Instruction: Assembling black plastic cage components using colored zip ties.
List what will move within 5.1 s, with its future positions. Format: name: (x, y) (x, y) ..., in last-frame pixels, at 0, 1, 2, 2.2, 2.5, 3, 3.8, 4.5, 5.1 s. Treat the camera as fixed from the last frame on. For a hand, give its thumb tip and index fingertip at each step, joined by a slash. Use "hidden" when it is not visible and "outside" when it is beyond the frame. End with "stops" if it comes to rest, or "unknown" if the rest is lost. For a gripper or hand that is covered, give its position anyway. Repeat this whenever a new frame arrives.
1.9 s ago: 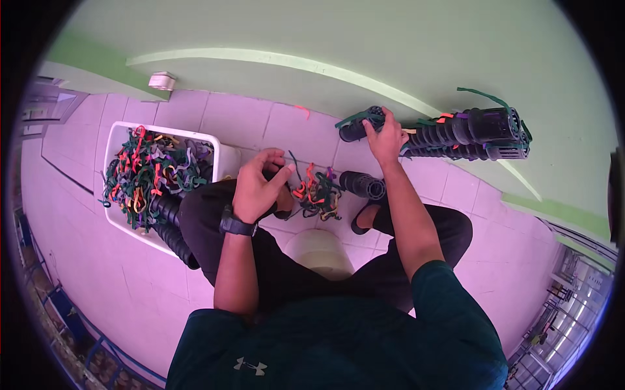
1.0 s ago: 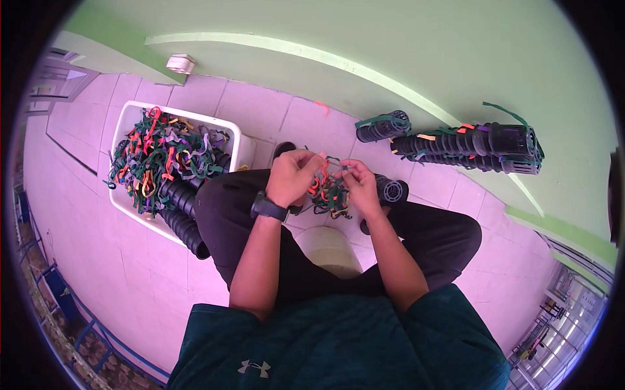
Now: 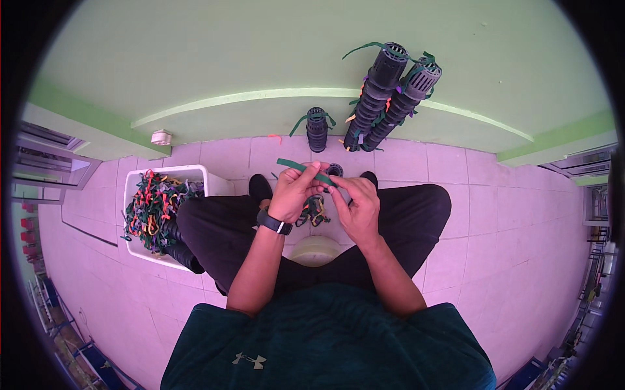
black slotted plastic cup: (335, 171) (335, 171) (335, 171) (335, 171) (335, 171) (335, 171) (332, 176) (359, 175) (339, 175)
short stack of black plastic cups: (332, 175) (332, 175) (332, 175) (332, 175) (332, 175) (332, 175) (332, 175) (321, 187) hidden
green fabric strip: (309, 171) (312, 171) (323, 176) (323, 186) (321, 185) (317, 183) (337, 160) (366, 175) (356, 163)
left hand: (315, 164)/(327, 167) (316, 189)/(310, 175) (322, 192)/(317, 178) (323, 194)/(325, 182) (303, 199)/(304, 196) (314, 205)/(314, 183) (320, 230)/(316, 223) (321, 175)/(330, 182) (296, 164)/(305, 170)
right hand: (333, 193)/(336, 178) (328, 203)/(330, 194) (333, 190)/(333, 187) (332, 188)/(332, 185) (380, 162)/(377, 163) (326, 191)/(319, 195) (326, 173)/(344, 160) (354, 187)/(373, 163) (335, 183)/(360, 164)

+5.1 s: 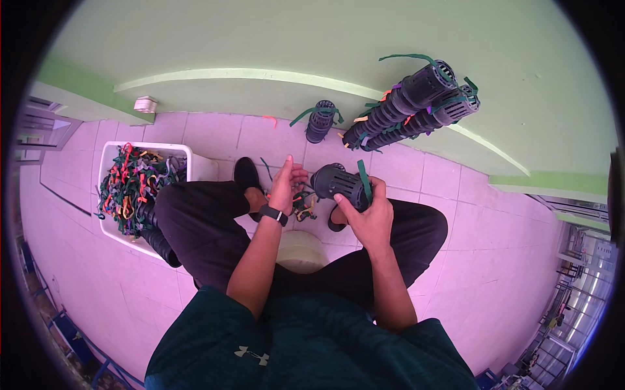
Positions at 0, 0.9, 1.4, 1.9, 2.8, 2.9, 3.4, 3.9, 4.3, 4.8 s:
black slotted plastic cup: (341, 186) (284, 208) (288, 213) (303, 223) (309, 228) (305, 230) (304, 217) (309, 211) (305, 214) (301, 212)
green fabric strip: (364, 179) (341, 228) (352, 229) (361, 233) (354, 241) (348, 251) (357, 254) (369, 247) (351, 234) (326, 226)
left hand: (292, 160)/(299, 166) (266, 201)/(274, 189) (269, 210)/(274, 193) (286, 226)/(295, 206) (293, 230)/(310, 204) (291, 226)/(305, 202) (290, 200)/(302, 198) (296, 197)/(303, 196) (286, 198)/(296, 195) (283, 197)/(290, 192)
right hand: (338, 198)/(367, 180) (349, 224)/(343, 209) (344, 221)/(345, 216) (341, 220)/(343, 216) (341, 231)/(350, 219) (337, 240)/(345, 234) (352, 236)/(344, 230) (371, 222)/(365, 210) (333, 223)/(333, 215) (321, 221)/(310, 219)

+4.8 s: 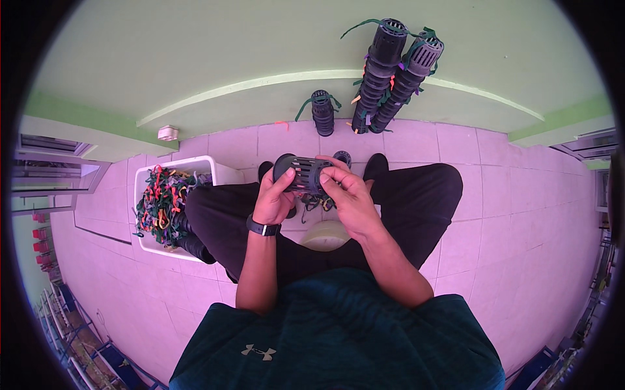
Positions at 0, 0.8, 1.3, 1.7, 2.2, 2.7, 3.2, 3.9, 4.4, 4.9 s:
black slotted plastic cup: (303, 175) (319, 142) (321, 98) (319, 104) (320, 97) stops
green fabric strip: (321, 176) (313, 154) (309, 96) stops
orange fabric strip: hidden hidden hidden hidden (313, 177) (276, 152) (316, 145) (336, 160) (325, 165) (326, 163)
left hand: (289, 168)/(296, 165) (302, 160)/(298, 161) (236, 148)/(235, 146) (221, 149)/(221, 147) (216, 153)/(216, 148) (265, 151)/(261, 139) (282, 172)/(292, 177) (322, 168)/(324, 157) (317, 170)/(323, 166) (315, 171)/(323, 167)
right hand: (322, 179)/(313, 180) (317, 163)/(323, 144) (319, 103)/(331, 83) (309, 116)/(316, 98) (313, 190)/(314, 187) (293, 154)/(289, 148) (351, 126)/(355, 120) (337, 157)/(336, 149) (333, 159)/(330, 152) (336, 156)/(335, 148)

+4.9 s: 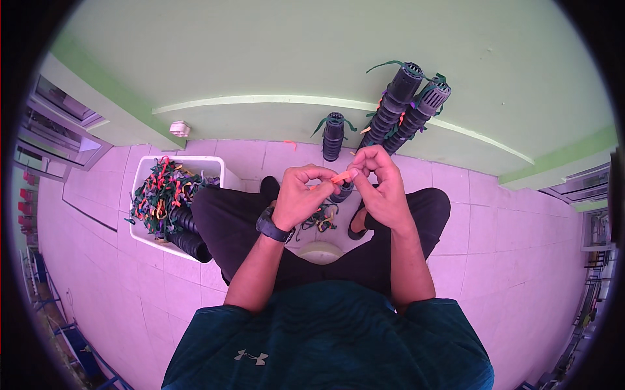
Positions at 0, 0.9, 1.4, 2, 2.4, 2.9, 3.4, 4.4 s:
orange fabric strip: (343, 176) (347, 178) (347, 170) (349, 168) (312, 168) (310, 174) (304, 169) (305, 168)
left hand: (331, 183)/(338, 181) (337, 185)/(348, 183) (341, 181)/(348, 179) (337, 184)/(341, 177) (308, 162)/(312, 158) (302, 161)/(303, 156) (293, 159)/(291, 154) (310, 172)/(313, 175)
right hand: (353, 171)/(353, 164) (358, 171)/(359, 162) (364, 169)/(363, 163) (355, 177)/(360, 172) (366, 175)/(370, 166) (321, 189)/(318, 184) (313, 188)/(310, 184) (324, 179)/(321, 177)

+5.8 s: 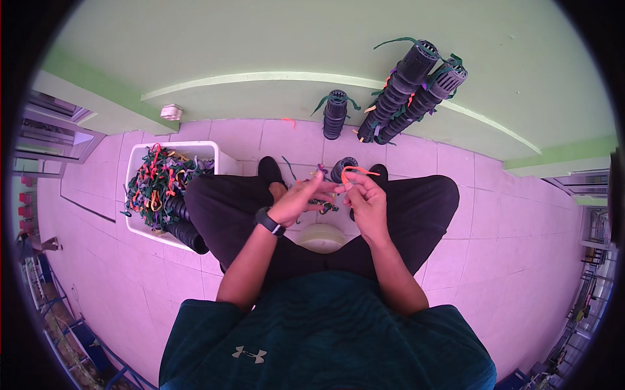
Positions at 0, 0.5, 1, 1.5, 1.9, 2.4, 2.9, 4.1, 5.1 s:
black slotted plastic cup: (348, 165) (348, 165) (348, 165) (355, 164) (353, 168) (389, 178) (381, 173) (306, 181) (310, 181)
short stack of black plastic cups: (340, 172) (340, 172) (340, 172) (337, 163) (326, 163) (349, 180) (357, 171) stops
orange fabric strip: (352, 172) (293, 163) (357, 187) (321, 195) (340, 190) (360, 198) (324, 185) (352, 169) (360, 182)
left hand: (309, 163)/(327, 181) (279, 145)/(291, 147) (343, 205)/(342, 212) (324, 179)/(330, 191) (329, 158)/(337, 164) (344, 171)/(351, 181) (318, 172)/(327, 180) (294, 181)/(285, 160) (299, 187)/(285, 152)
right hand: (350, 183)/(347, 175) (404, 182)/(403, 176) (380, 149)/(369, 157) (345, 168)/(364, 160) (352, 176)/(370, 167) (390, 191)/(412, 177) (380, 186)/(405, 171) (365, 174)/(357, 169) (348, 175)/(349, 172)

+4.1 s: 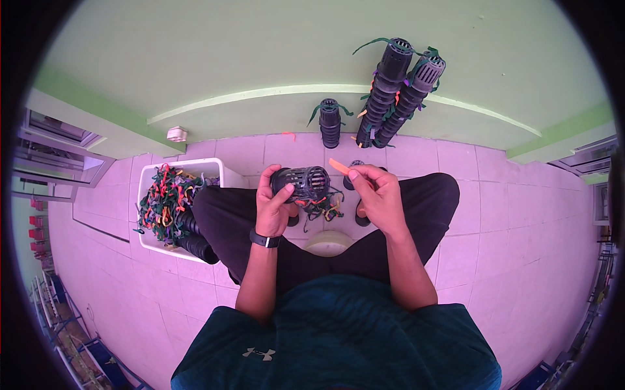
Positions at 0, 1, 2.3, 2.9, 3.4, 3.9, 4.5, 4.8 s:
black slotted plastic cup: (301, 184) (303, 183) (315, 189) (315, 200) (307, 196) (309, 193) (306, 191) (308, 187)
orange fabric strip: (341, 168) (350, 179) (350, 183) (342, 193) (326, 193) (345, 190) (322, 194) (330, 202)
left hand: (290, 185)/(281, 167) (293, 189)/(279, 159) (309, 203)/(316, 180) (303, 208)/(315, 187) (293, 193)/(306, 183) (293, 186)/(307, 180) (292, 188)/(303, 179) (295, 183)/(301, 174)
right hand: (353, 171)/(347, 167) (338, 173)/(339, 171) (341, 181)/(344, 173) (333, 201)/(334, 174) (333, 196)/(331, 193) (342, 187)/(335, 187) (321, 195)/(316, 196) (313, 204)/(313, 199)

